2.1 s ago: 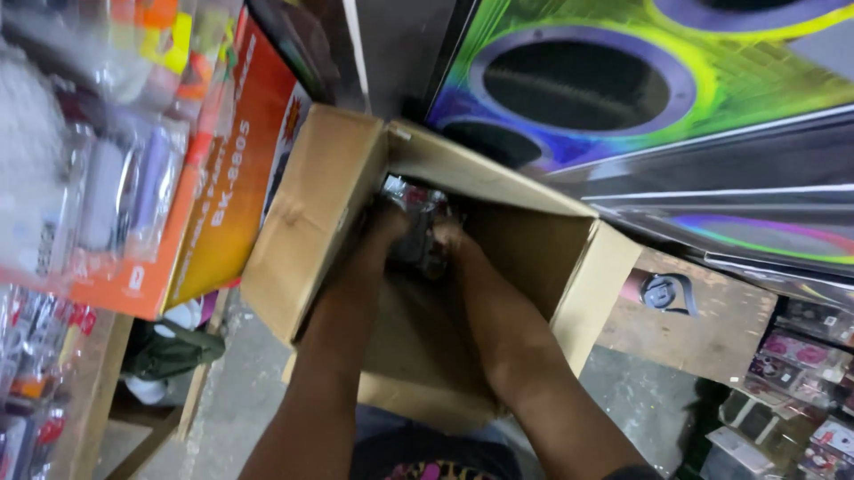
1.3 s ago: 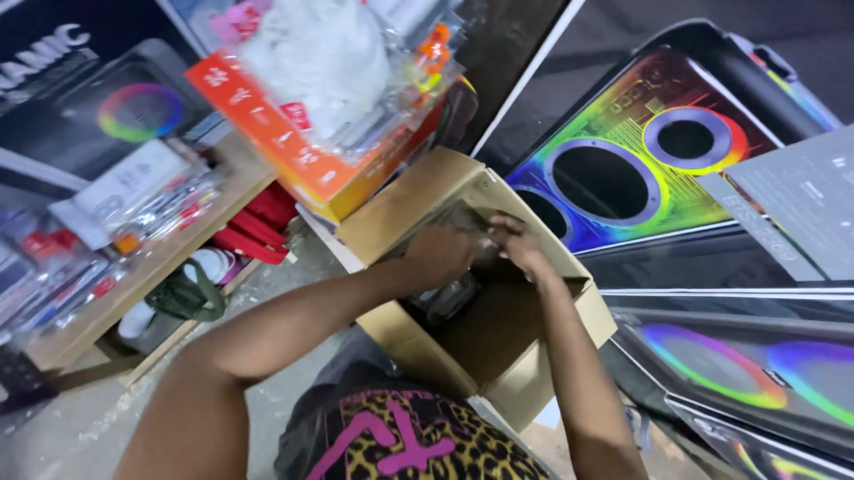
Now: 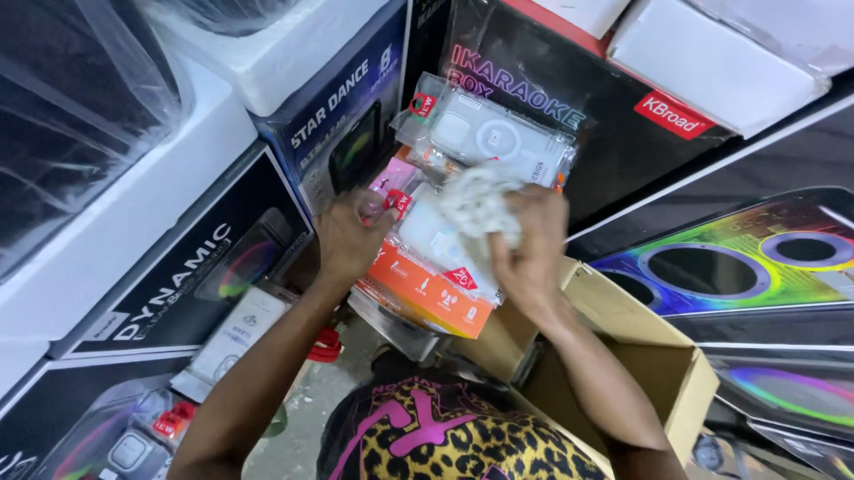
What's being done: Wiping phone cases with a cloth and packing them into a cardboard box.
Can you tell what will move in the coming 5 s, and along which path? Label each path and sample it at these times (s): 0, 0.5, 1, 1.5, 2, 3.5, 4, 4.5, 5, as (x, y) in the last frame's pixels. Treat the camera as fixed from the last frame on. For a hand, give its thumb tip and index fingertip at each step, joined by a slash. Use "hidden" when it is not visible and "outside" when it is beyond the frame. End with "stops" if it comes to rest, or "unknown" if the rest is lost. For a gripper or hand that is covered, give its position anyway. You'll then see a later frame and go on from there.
white cloth: (480, 207) (493, 236) (450, 214) (478, 163) (461, 185) (550, 150) (553, 170) (575, 212) (532, 189)
white patterned phone case in sleeve with red tag: (438, 240) (454, 252) (461, 287) (465, 274) (461, 275) (492, 244) (496, 246) (508, 229) (485, 256)
left hand: (392, 215)/(378, 207) (428, 213)/(447, 200) (401, 217)/(473, 201) (396, 206)/(464, 197) (405, 176)/(463, 181) (453, 175)/(501, 176) (435, 157)/(484, 157) (499, 189)/(490, 161) (492, 270)/(489, 233)
right hand: (492, 223)/(501, 199) (488, 260)/(509, 222) (444, 245)/(464, 199) (478, 208)/(486, 178) (463, 223)/(471, 196) (543, 170)/(536, 153) (552, 181)/(544, 164) (525, 234)/(559, 182) (509, 197)/(522, 192)

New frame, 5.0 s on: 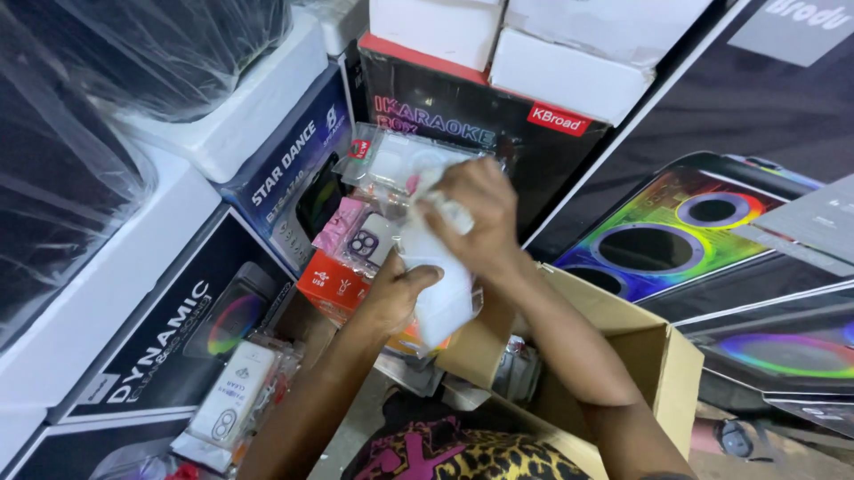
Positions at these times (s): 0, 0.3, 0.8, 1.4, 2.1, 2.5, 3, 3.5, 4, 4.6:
white cloth: (440, 203) (403, 235) (433, 286) (416, 299) (427, 285) (349, 247) (390, 236) (409, 250) stops
white patterned phone case in sleeve with red tag: (435, 273) (440, 295) (417, 230) (367, 228) (361, 240) (398, 303) (334, 290) (479, 284) (576, 341) (523, 369)
left hand: (443, 285)/(435, 252) (445, 276)/(439, 248) (389, 201)/(406, 210) (300, 180)/(351, 169) (286, 179)/(340, 170) (312, 225)/(362, 221) (254, 219)/(300, 214) (481, 248)/(468, 203) (610, 307)/(597, 264) (527, 341)/(532, 318)
right hand: (411, 210)/(426, 206) (375, 232)/(391, 223) (394, 295)/(408, 283) (381, 308)/(395, 296) (387, 305)/(398, 289) (315, 250)/(331, 235) (365, 245)/(378, 216) (479, 289)/(488, 224) (631, 336)/(632, 288) (550, 338)/(564, 335)

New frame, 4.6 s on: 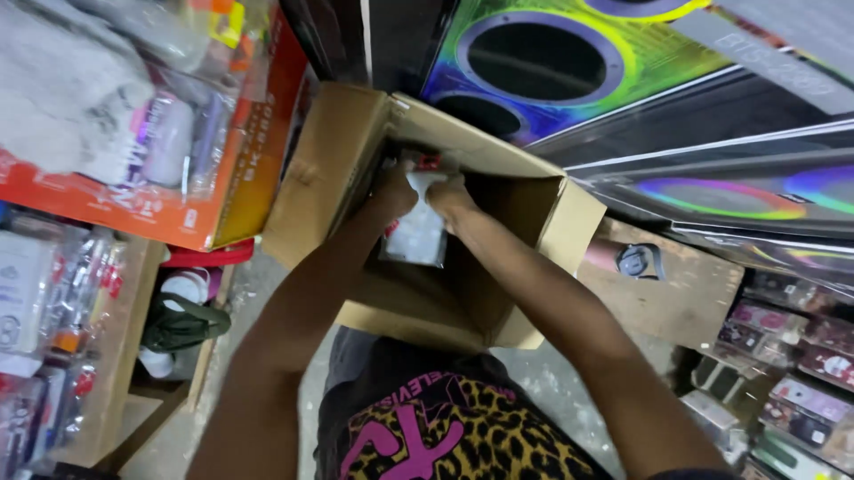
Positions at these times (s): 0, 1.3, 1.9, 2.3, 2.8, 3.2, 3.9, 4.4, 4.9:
white cloth: (64, 96) (64, 96) (64, 96) (64, 96) outside outside outside outside outside
white patterned phone case in sleeve with red tag: (419, 220) (414, 239) (407, 244) (407, 244) (407, 244) hidden hidden hidden hidden
left hand: (407, 196)/(415, 166) (423, 194)/(415, 206) (344, 295)/(351, 284) outside outside outside outside unknown
right hand: (426, 193)/(448, 185) (424, 179)/(429, 194) (411, 233)/(392, 206) (217, 238)/(185, 190) outside outside unknown

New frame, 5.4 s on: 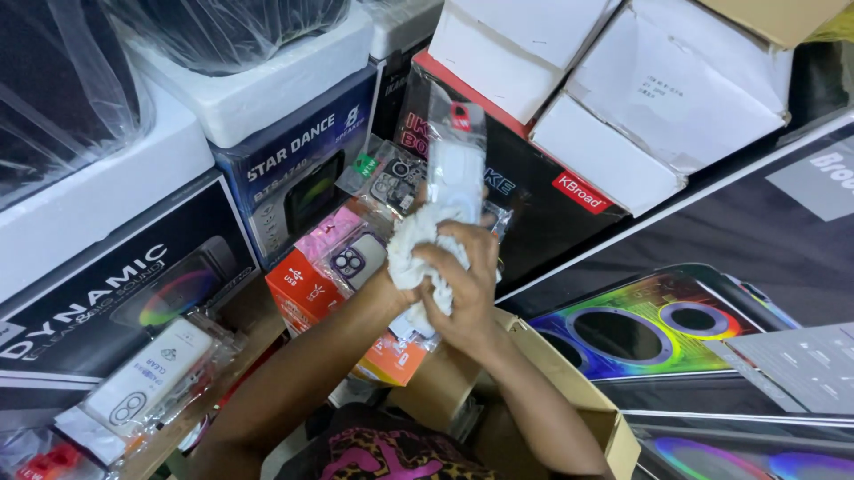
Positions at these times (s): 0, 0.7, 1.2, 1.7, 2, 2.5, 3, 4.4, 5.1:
white cloth: (427, 251) (486, 201) (436, 250) (426, 266) (469, 216) (461, 214) (444, 223) (484, 213) (497, 272)
clear phone case with magnetic ring in sleeve: (451, 207) (457, 172) (435, 188) (443, 224) (448, 280) (433, 281) (439, 291) (466, 266) (438, 214)
left hand: (423, 187)/(477, 191) (450, 188)/(422, 152) (411, 163)/(420, 148) (408, 209)/(442, 218) (435, 236)/(463, 224) (433, 306)/(435, 229) (440, 303)/(442, 234) (450, 227)/(468, 207) (415, 212)/(432, 202)
right hand: (421, 265)/(415, 244) (448, 226)/(483, 184) (408, 285)/(433, 245) (428, 265)/(408, 243) (469, 211)/(460, 194) (463, 209)/(453, 202) (454, 216)/(440, 209) (463, 210)/(477, 192) (452, 312)/(483, 253)

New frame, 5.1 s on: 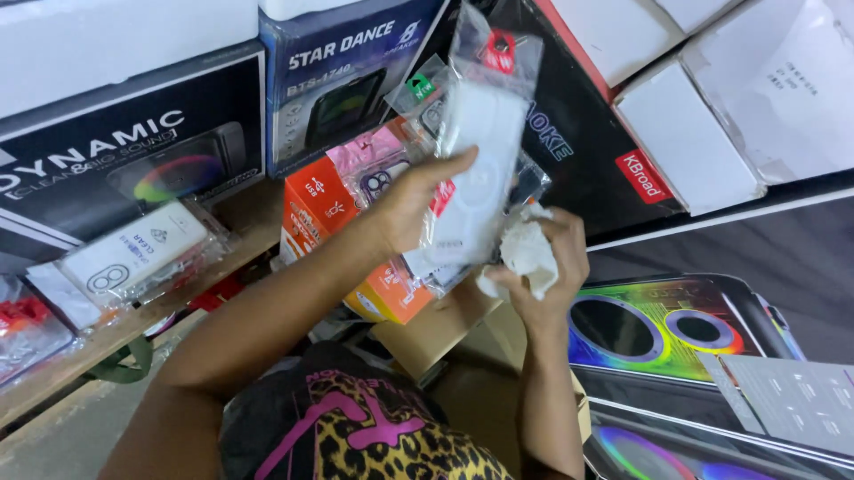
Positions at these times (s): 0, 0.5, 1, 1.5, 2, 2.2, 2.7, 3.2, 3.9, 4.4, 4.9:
white cloth: (527, 253) (498, 202) (547, 193) (477, 176) (427, 177) (429, 190) (433, 225) stops
clear phone case with magnetic ring in sleeve: (474, 173) (481, 242) (484, 234) (427, 233) (361, 239) (404, 248) (503, 322) (513, 373) (430, 354) (434, 360) (431, 329)
left hand: (465, 162)/(482, 158) (470, 199)/(502, 221) (496, 248)/(501, 216) (427, 237)/(421, 201) (331, 208)/(331, 185) (379, 222)/(387, 196) (532, 312)/(539, 295) (513, 373)/(524, 362) (451, 349)/(447, 342) (447, 341)/(443, 338) (500, 347)/(501, 347)
right hand: (478, 280)/(526, 229) (498, 200)/(503, 185) (562, 175)/(557, 171) (482, 157)/(483, 149) (432, 210)/(428, 135) (460, 217)/(478, 163) (550, 337)/(571, 298) (547, 391)/(606, 361) (459, 347)/(459, 351) (469, 359)/(480, 351) (469, 347)/(479, 352)

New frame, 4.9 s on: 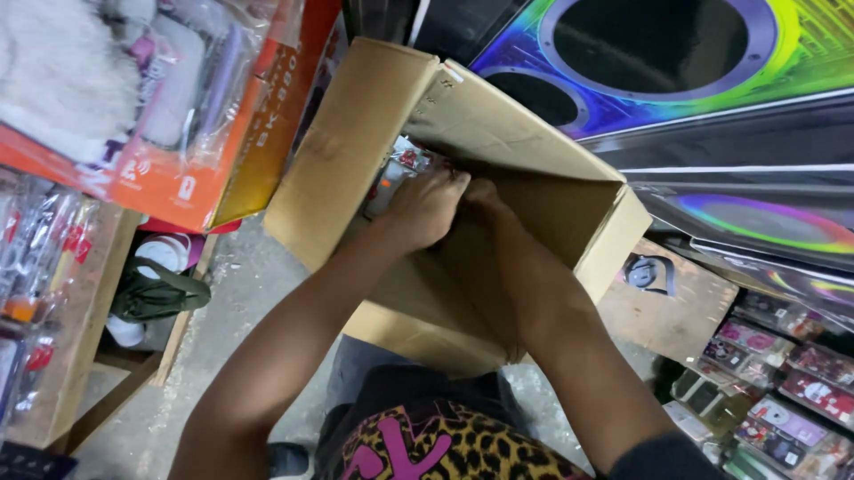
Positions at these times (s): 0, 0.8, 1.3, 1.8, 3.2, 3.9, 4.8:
white cloth: (60, 73) (60, 73) (60, 73) (60, 73) (60, 73) (1, 85) hidden
clear phone case with magnetic ring in sleeve: (400, 187) hidden hidden (410, 218) (410, 218) hidden hidden
left hand: (450, 190)/(460, 185) (426, 245)/(418, 237) (420, 270)/(413, 259) (455, 387)/(466, 309) outside unknown
right hand: (466, 179)/(481, 179) (455, 99)/(461, 89) (441, 113)/(431, 110) (440, 176)/(430, 164) (64, 286)/outside outside unknown

